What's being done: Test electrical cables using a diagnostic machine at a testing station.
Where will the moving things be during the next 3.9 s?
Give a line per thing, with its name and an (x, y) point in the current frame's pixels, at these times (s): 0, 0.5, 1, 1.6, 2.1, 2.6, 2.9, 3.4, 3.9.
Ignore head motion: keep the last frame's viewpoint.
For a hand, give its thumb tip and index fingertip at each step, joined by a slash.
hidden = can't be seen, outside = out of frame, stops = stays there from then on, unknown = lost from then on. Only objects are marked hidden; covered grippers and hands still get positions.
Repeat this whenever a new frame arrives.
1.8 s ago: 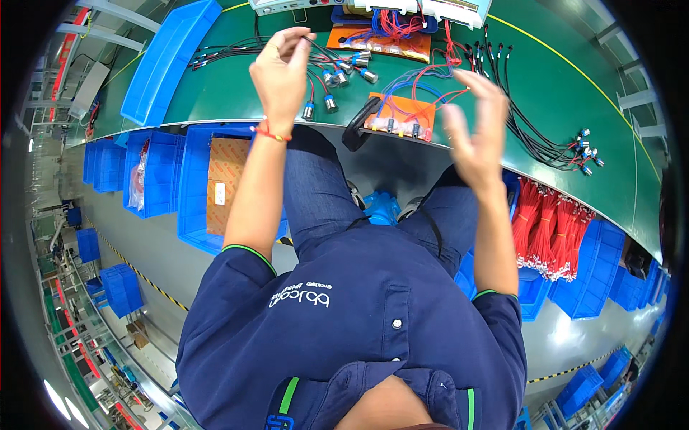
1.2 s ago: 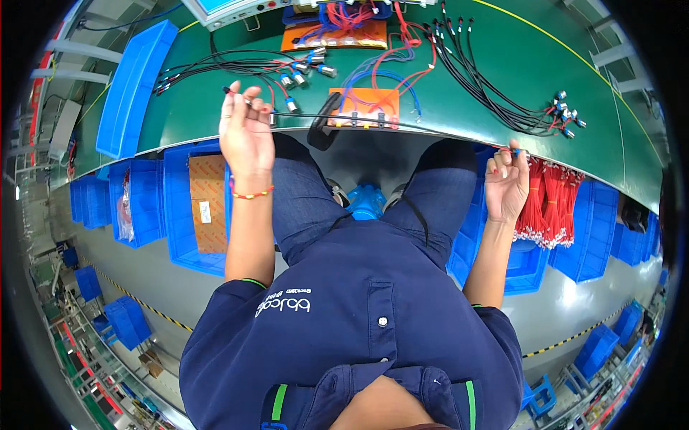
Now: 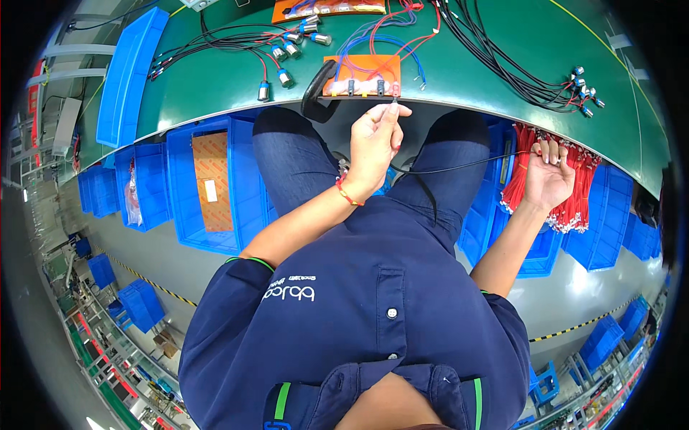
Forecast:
black cable with metal button switch: (441, 170) (453, 154) (455, 163) (455, 164) (520, 115) (498, 72) (502, 73) hidden hidden
black cable with metal button switch: hidden hidden hidden hidden hidden hidden hidden (213, 24) (271, 39)
left hand: (395, 106)/(410, 113) (387, 112)/(404, 119) (399, 112)/(413, 117) (393, 93)/(408, 106) (449, 55)/(455, 50) (289, 20)/(291, 20) (227, 41)/(220, 53) (215, 5)/(235, 7) (173, 58)/(195, 49)
right hand: (565, 165)/(563, 158) (572, 171)/(568, 171) (575, 179)/(573, 179) (585, 188)/(582, 190) (614, 189)/(615, 180) (598, 127)/(597, 116) (592, 93)/(588, 82) (361, 69)/(364, 14) (440, 69)/(428, 57)

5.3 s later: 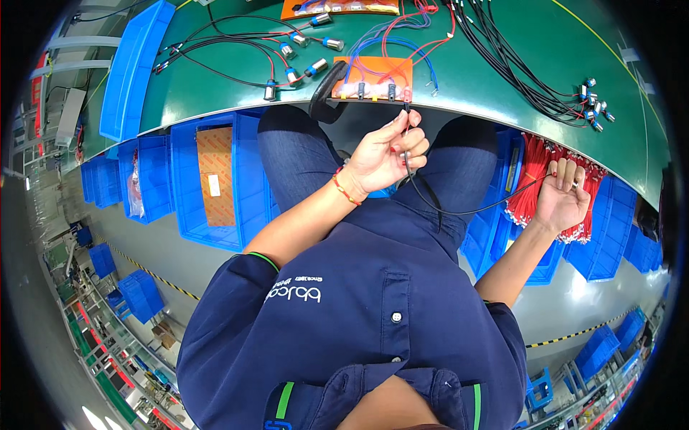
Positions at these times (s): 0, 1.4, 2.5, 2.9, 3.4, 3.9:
black cable with metal button switch: (458, 213) (462, 211) (535, 43) (541, 48) stops
black cable with metal button switch: (228, 76) (228, 76) (228, 76) (228, 76) (227, 62) (269, 83)
left hand: (404, 111)/(414, 125) (436, 127)/(440, 143) (381, 123)/(384, 111) (310, 59)/(305, 46) (301, 68)/(308, 56) (334, 105)/(350, 92)
right hand: (581, 190)/(578, 183) (606, 201)/(601, 204) (605, 101)/(601, 89) (602, 90)/(595, 80) (436, 72)/(439, 46) (394, 130)/(400, 111)

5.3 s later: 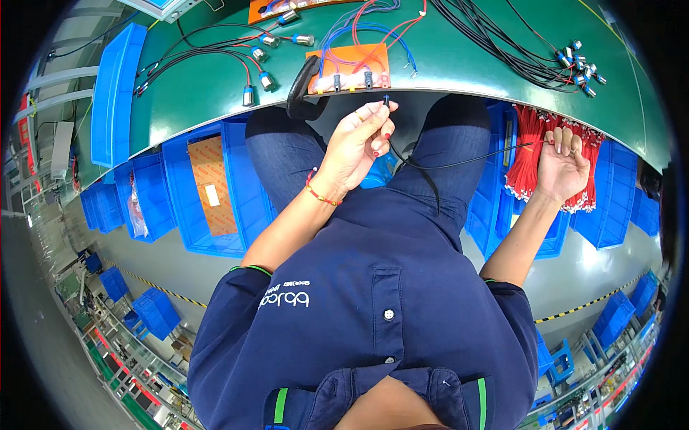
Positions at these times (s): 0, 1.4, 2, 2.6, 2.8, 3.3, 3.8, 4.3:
black cable with metal button switch: (447, 167) (450, 152) (493, 82) (498, 53) (497, 52) hidden hidden hidden
black cable with metal button switch: hidden hidden hidden hidden (216, 44) (207, 42) (283, 71) (435, 155)
left hand: (382, 108)/(398, 109) (382, 83)/(407, 98) (471, 18)/outside (249, 23)/(243, 32) (259, 20)/(248, 30) (210, 20)/(216, 25) (210, 72)/(238, 48) (308, 80)/(334, 68)
right hand: (579, 158)/(575, 158) (580, 150)/(577, 151) (615, 170)/(615, 164) (591, 74)/(586, 65) (588, 65)/(584, 58) (552, 30)/(562, 23) (381, 100)/(369, 82) (593, 147)/(587, 143)

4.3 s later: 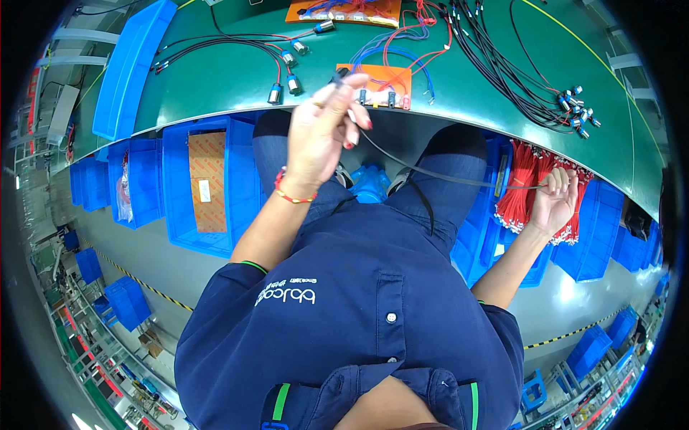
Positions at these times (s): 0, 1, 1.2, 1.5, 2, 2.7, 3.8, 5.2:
black cable with metal button switch: (441, 176) (441, 185) (444, 180) (452, 182) (465, 191) (501, 94) hidden hidden
black cable with metal button switch: hidden hidden hidden hidden hidden hidden (232, 38) (407, 142)
left hand: (342, 88)/(364, 82) (407, 118)/(414, 120) (407, 116)/(415, 118) (403, 108)/(418, 123) (417, 125)/(426, 146) (322, 23)/(323, 27) (290, 34)/(290, 30) (283, 46)/(307, 40)
right hand: (581, 182)/(576, 178) (559, 172)/(553, 170) (559, 175)/(554, 176) (567, 181)/(564, 184) (579, 197)/(575, 198) (590, 146)/(589, 139) (508, 75)/(510, 59) (574, 175)/(574, 174)

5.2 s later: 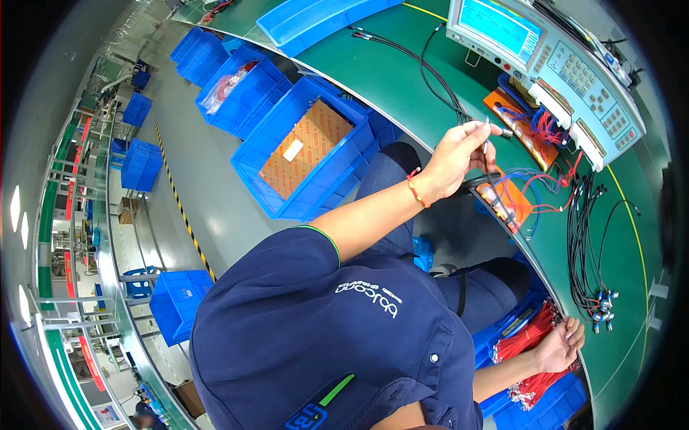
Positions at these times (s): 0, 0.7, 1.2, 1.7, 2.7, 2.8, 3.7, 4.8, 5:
black cable with metal button switch: (497, 253) (490, 305) (488, 301) (500, 295) (502, 302) (502, 309) (561, 254) hidden hidden
black cable with metal button switch: (427, 84) (427, 84) (427, 84) (427, 84) (427, 84) (427, 84) (441, 84) (508, 169) (564, 240)
left hand: (486, 126)/(498, 135) (499, 234)/(502, 244) (499, 233)/(506, 240) (503, 238)/(502, 236) (508, 236)/(505, 250) (509, 251)/(506, 263) (473, 121)/(475, 109) (519, 198)/(534, 200) (503, 149)/(522, 148)
right hand: (573, 349)/(573, 349) (558, 361)/(554, 360) (558, 358)/(554, 357) (557, 356)/(555, 355) (561, 357)/(557, 359) (562, 361)/(557, 363) (604, 314)/(609, 309) (545, 253)/(547, 242) (585, 325)/(583, 318)

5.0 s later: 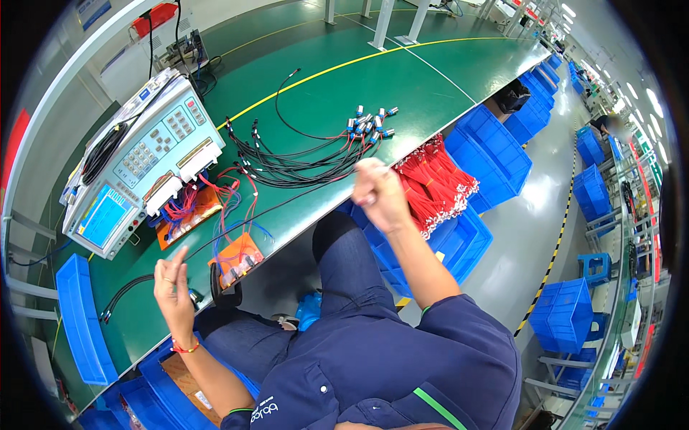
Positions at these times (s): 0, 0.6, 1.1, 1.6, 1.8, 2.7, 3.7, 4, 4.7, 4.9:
black cable with metal button switch: (269, 210) (309, 246) (334, 279) (348, 284) (348, 284) (347, 282) (342, 273) (346, 272) (323, 186) (322, 184)
left hand: (186, 266)/(186, 248) (187, 276)/(187, 259) (261, 270)/(280, 266) (267, 267)/(275, 268) (268, 265)/(274, 270) (269, 266)/(275, 271) (265, 257)/(284, 254) (271, 261)/(287, 264) (242, 215)/(228, 194) (181, 259)/(176, 266)
right hand: (365, 169)/(358, 172) (426, 167)/(420, 170) (413, 179)/(411, 179) (409, 179)/(408, 181) (409, 180)/(408, 181) (406, 180)/(405, 181) (409, 176)/(411, 180) (416, 177)/(418, 180) (413, 134)/(411, 130) (402, 122)/(398, 120)

